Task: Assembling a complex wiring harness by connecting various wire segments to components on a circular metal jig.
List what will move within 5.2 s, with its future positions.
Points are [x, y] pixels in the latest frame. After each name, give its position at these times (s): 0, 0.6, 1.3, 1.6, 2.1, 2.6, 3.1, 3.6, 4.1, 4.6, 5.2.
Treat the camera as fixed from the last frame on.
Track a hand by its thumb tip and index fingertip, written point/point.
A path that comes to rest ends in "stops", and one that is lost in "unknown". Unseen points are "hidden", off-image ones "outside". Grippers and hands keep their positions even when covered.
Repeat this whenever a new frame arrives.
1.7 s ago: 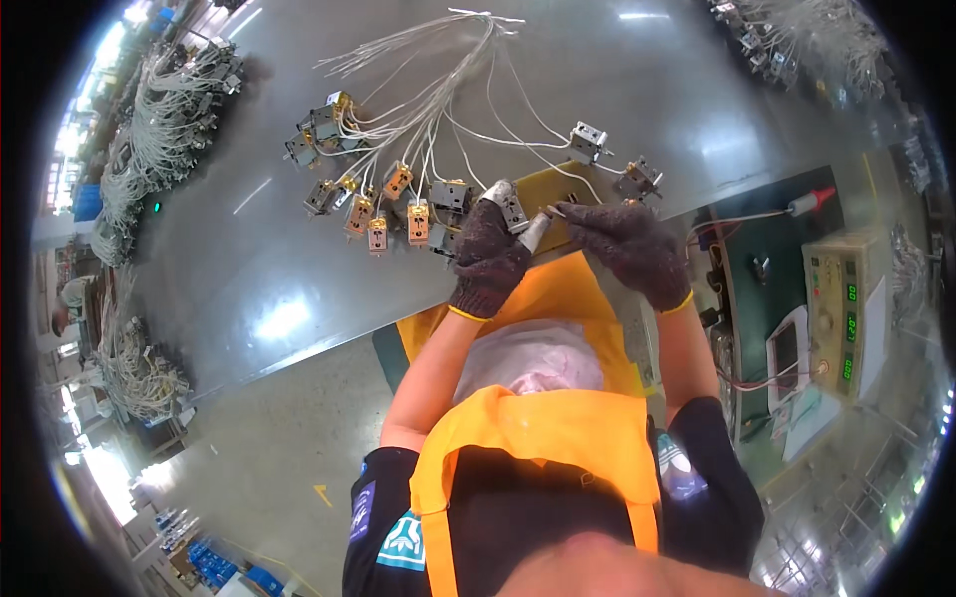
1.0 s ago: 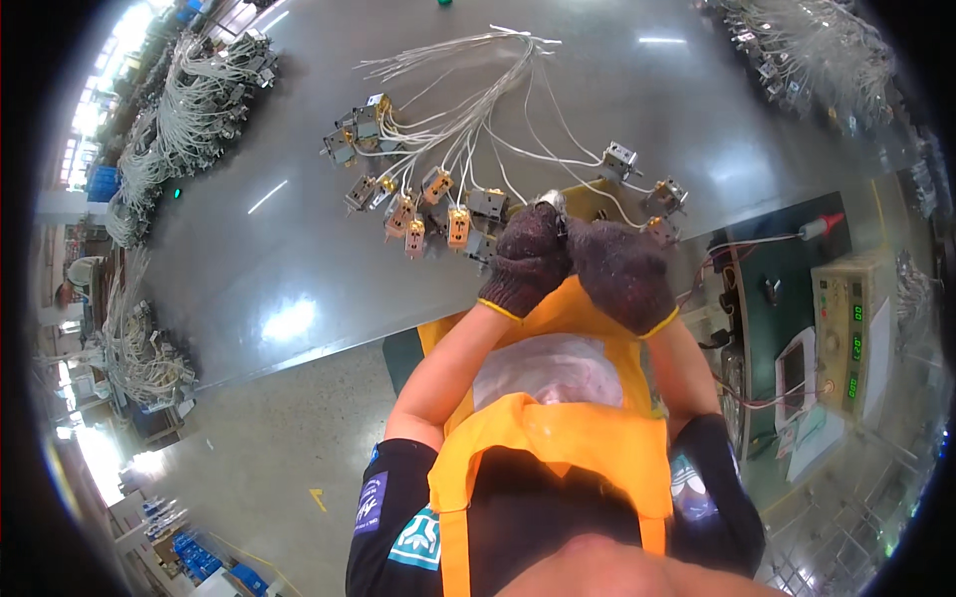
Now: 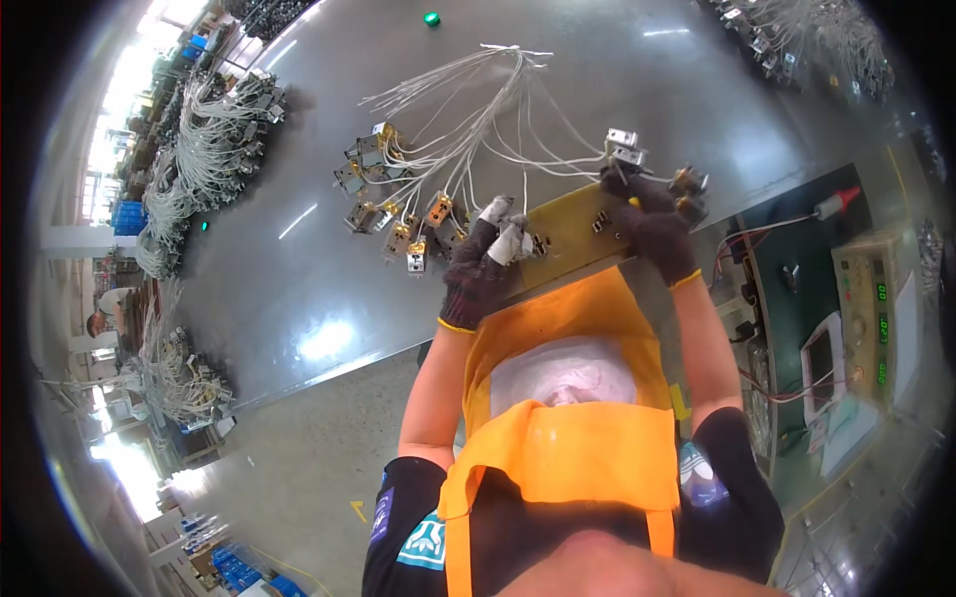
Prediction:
metal solenoid with white wires: [627, 154] [623, 175] stops
metal solenoid with white wires: [518, 239] [557, 232] [554, 232] [567, 224] [592, 209] [592, 209] [656, 180] [632, 203] stops
metal solenoid with white wires: [491, 258] [491, 258] [491, 258] [491, 258] [491, 258] [491, 258] [526, 235] [541, 231] [555, 235] [553, 237] [546, 215]
left hand: [520, 233]/[512, 201] [577, 243]/[543, 203] [576, 245]/[558, 208] [532, 259]/[527, 199] [521, 232]/[519, 180] [501, 193]/[483, 151] [530, 232]/[521, 203] [566, 243]/[532, 207] [577, 252]/[553, 206] [570, 251]/[556, 211] [568, 277]/[561, 253]
right hand: [608, 209]/[604, 180] [592, 252]/[583, 223] [580, 262]/[578, 253] [561, 293]/[551, 267] [538, 238]/[547, 191] [550, 258]/[544, 220] [629, 216]/[619, 195] [587, 259]/[577, 232] [583, 257]/[575, 236] [580, 259]/[569, 234] [590, 251]/[587, 230]

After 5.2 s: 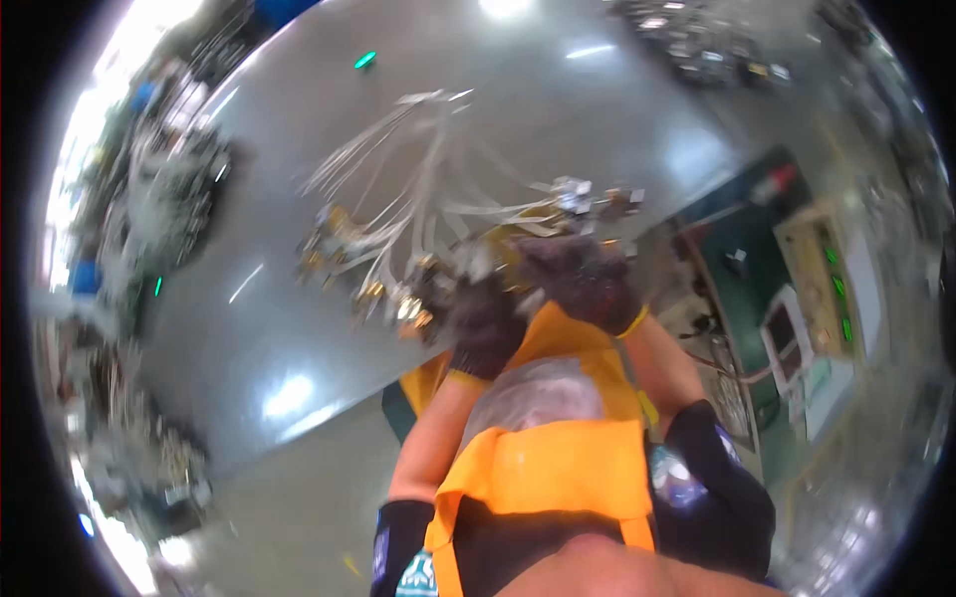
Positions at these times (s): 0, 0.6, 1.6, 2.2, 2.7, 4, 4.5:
metal solenoid with white wires: [482, 248] [467, 229] hidden [526, 195] stops
metal solenoid with white wires: hidden hidden [482, 265] [494, 259] [479, 265] [536, 212] [551, 222]
metal solenoid with white wires: hidden hidden hidden [433, 267] hidden [476, 242] [477, 270]
left hand: [514, 304]/[503, 282] [431, 299]/[414, 266] [504, 258]/[471, 234] [518, 271]/[501, 244] [489, 284]/[487, 238] [500, 258]/[472, 226] [489, 272]/[467, 239]
right hand: [530, 275]/[524, 255] [454, 282]/[443, 246] [532, 244]/[515, 225] [526, 279]/[521, 273] [523, 280]/[516, 262] [577, 223]/[569, 210] [540, 237]/[526, 217]

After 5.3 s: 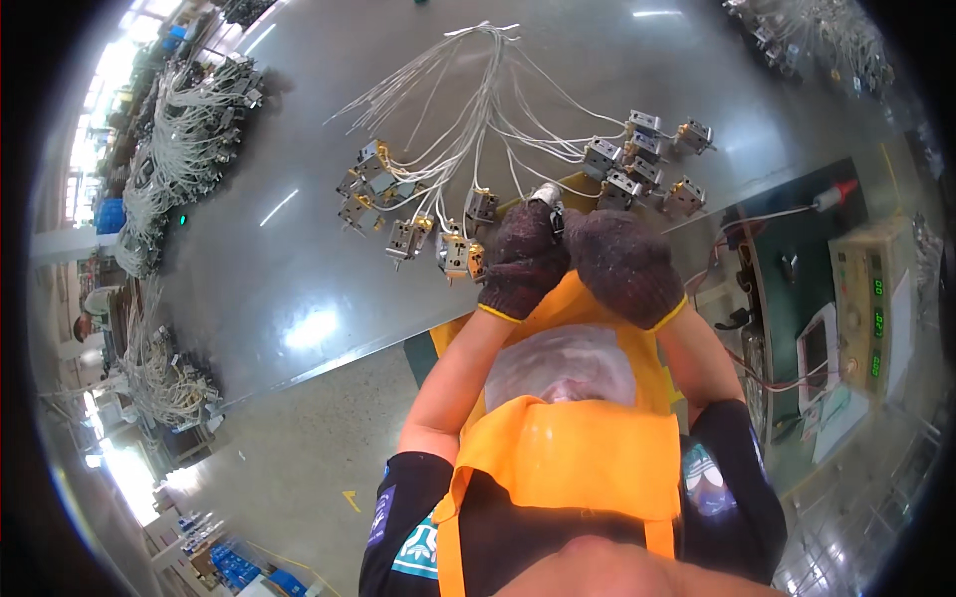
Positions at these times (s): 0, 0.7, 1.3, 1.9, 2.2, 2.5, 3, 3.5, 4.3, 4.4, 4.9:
metal solenoid with white wires: [554, 218] [556, 219] [548, 222] [600, 181] [647, 156] [638, 192] [638, 192] [638, 192] hidden hidden hidden
metal solenoid with white wires: [481, 206] [481, 206] [506, 214] [525, 219] [516, 227] [536, 224] [560, 221] [553, 217] [563, 159] [562, 159] [596, 129]
metal solenoid with white wires: hidden hidden hidden hidden hidden hidden hidden [466, 272] [441, 213] [467, 212] [525, 214]
left hand: [573, 230]/[557, 196] [573, 232]/[555, 202] [504, 221]/[491, 189] [524, 212]/[523, 180] [539, 228]/[514, 199] [562, 226]/[526, 198] [570, 232]/[547, 193] [570, 228]/[554, 195] [467, 245]/[479, 207] [491, 243]/[495, 202] [533, 223]/[517, 182]
right hand: [578, 245]/[579, 237] [576, 250]/[578, 241] [549, 293]/[536, 250] [567, 217]/[566, 184] [610, 188]/[610, 170] [614, 201]/[599, 188] [577, 245]/[575, 231] [580, 242]/[572, 230] [551, 214]/[545, 166] [551, 214]/[540, 172] [595, 161]/[588, 142]

